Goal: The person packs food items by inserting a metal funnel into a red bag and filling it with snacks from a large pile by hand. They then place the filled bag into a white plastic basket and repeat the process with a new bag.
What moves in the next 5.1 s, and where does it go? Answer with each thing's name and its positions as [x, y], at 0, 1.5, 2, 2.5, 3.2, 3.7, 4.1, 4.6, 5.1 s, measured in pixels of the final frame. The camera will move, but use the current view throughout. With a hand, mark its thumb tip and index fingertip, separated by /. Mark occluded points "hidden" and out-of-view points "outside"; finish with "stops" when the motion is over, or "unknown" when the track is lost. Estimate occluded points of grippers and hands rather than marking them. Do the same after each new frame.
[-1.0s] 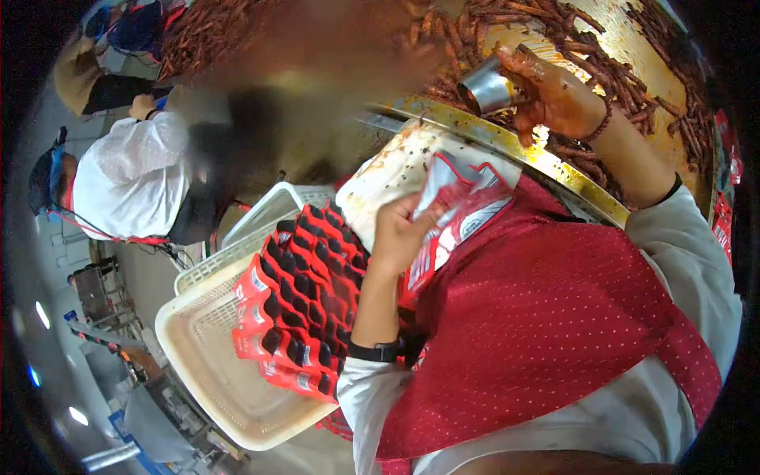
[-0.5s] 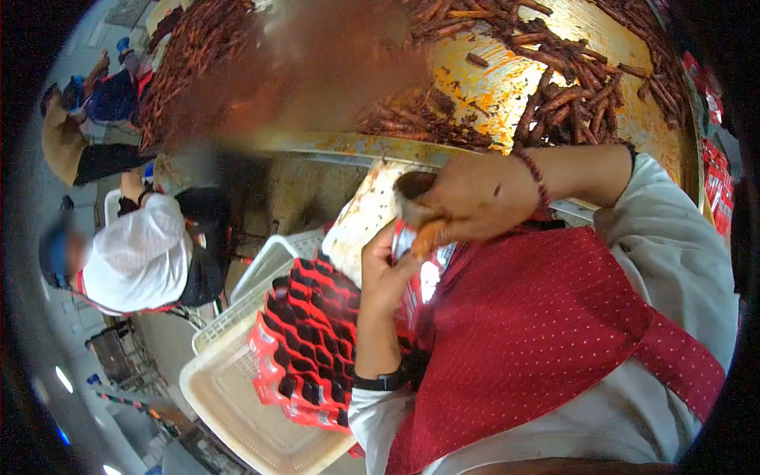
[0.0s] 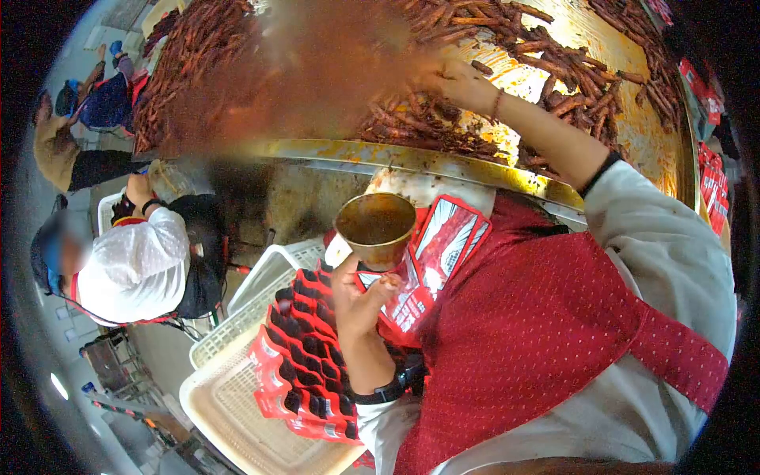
metal funnel: [376, 230] [341, 193] [414, 95] [442, 134] [461, 178] [427, 237] [429, 231] [408, 229] [406, 222]
red snack bag: [386, 291] [293, 386] [257, 347] [257, 347] hidden hidden hidden hidden hidden
red snack bag: [442, 243] [442, 243] [442, 243] [437, 246] [417, 261] [407, 283] [416, 287] stops
bunch of brown snack sticks: [576, 119] [576, 119] [576, 119] [576, 119] [576, 119] [576, 119] [561, 137] [518, 142] [483, 126]
left hand: [395, 277]/[383, 252] [281, 393]/[267, 384] [420, 285]/[391, 255] [417, 252]/[411, 242] [429, 254]/[422, 234] [449, 280]/[436, 248] [446, 275]/[433, 247] [428, 268]/[414, 243] [428, 262]/[414, 234]
right hand: [416, 83]/[419, 91] [350, 165]/[339, 187] [432, 54]/[406, 83] [450, 108]/[435, 135] [469, 225]/[451, 216] [584, 102]/[577, 96] [569, 107]/[577, 105] [592, 164]/[582, 116] [522, 148]/[512, 121]

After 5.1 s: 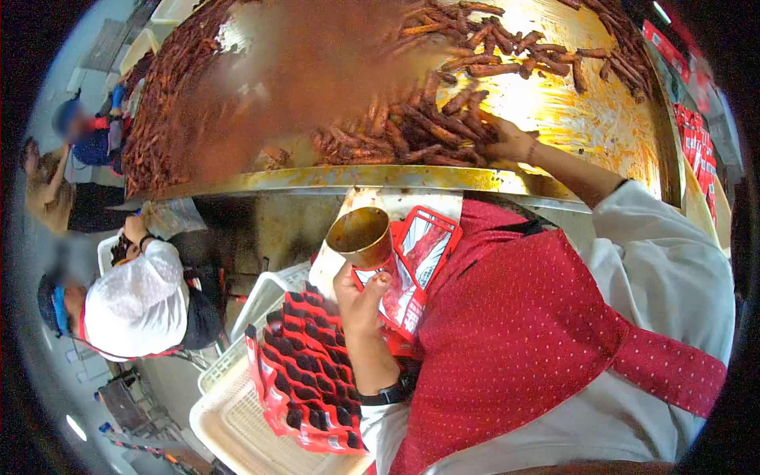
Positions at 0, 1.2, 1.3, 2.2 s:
metal funnel: [361, 239] [370, 188] [357, 210] [388, 41]
red snack bag: [389, 293] [391, 278] [381, 301] [251, 371]
bunch of brown snack sticks: [442, 131] [337, 161] stops
left hand: [385, 273]/[373, 248] [396, 239]/[392, 220] [390, 251]/[380, 229] [398, 295]/[364, 266]
right hand: [483, 145]/[470, 120] [395, 173]/[355, 147] [387, 225]/[362, 186] outside/[379, 18]

